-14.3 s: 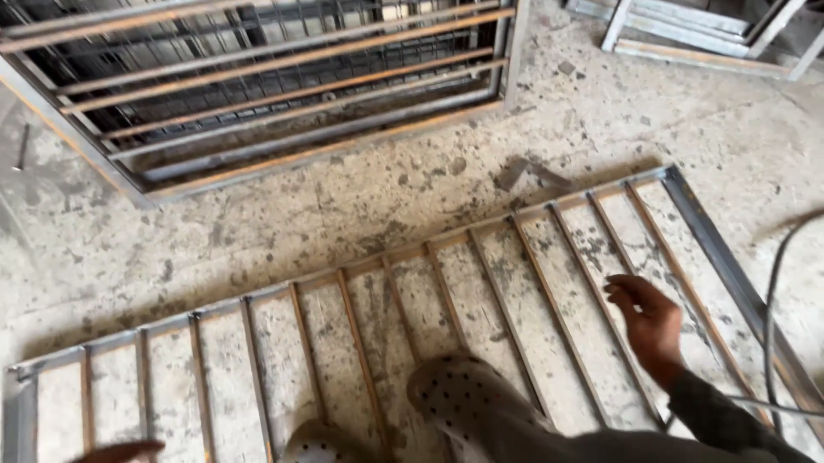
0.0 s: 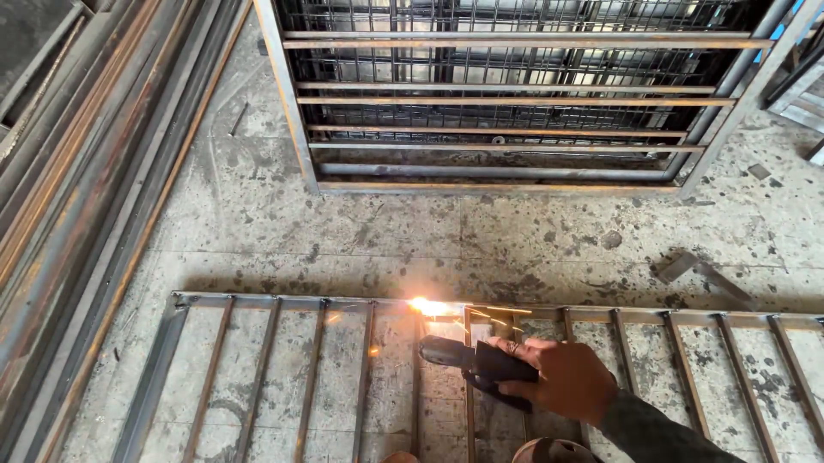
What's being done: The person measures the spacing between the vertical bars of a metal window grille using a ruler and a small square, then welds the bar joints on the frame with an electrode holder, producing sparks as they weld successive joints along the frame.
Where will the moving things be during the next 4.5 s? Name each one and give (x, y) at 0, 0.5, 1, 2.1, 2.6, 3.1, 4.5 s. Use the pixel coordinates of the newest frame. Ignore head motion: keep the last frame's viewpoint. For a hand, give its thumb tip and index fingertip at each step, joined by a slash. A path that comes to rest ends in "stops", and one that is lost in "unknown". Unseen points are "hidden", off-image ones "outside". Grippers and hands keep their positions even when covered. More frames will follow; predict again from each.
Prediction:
black electrode holder: (479, 361) (487, 362) (537, 403) (472, 384) (464, 380) (474, 388) (517, 388)
right hand: (503, 392)/(488, 335) (516, 395)/(505, 341) (532, 421)/(521, 389) (470, 410)/(463, 396) (464, 417)/(457, 394) (471, 429)/(474, 397) (511, 413)/(503, 406)

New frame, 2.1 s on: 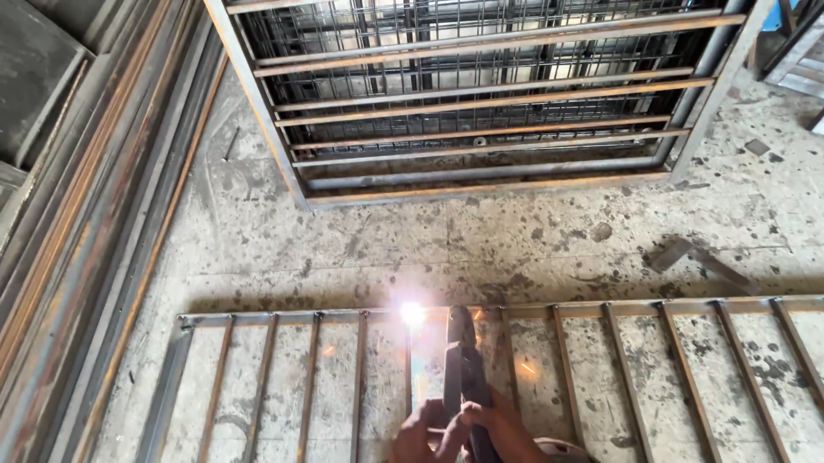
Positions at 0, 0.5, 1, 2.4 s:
black electrode holder: (466, 379) (461, 376) (470, 383) (511, 381)
left hand: (465, 412)/(454, 402) (461, 418)/(452, 407) (469, 429)/(464, 417) (505, 459)/(494, 399)
right hand: (468, 405)/(463, 392) (466, 412)/(458, 391) (472, 424)/(474, 392) (508, 406)/(501, 400)

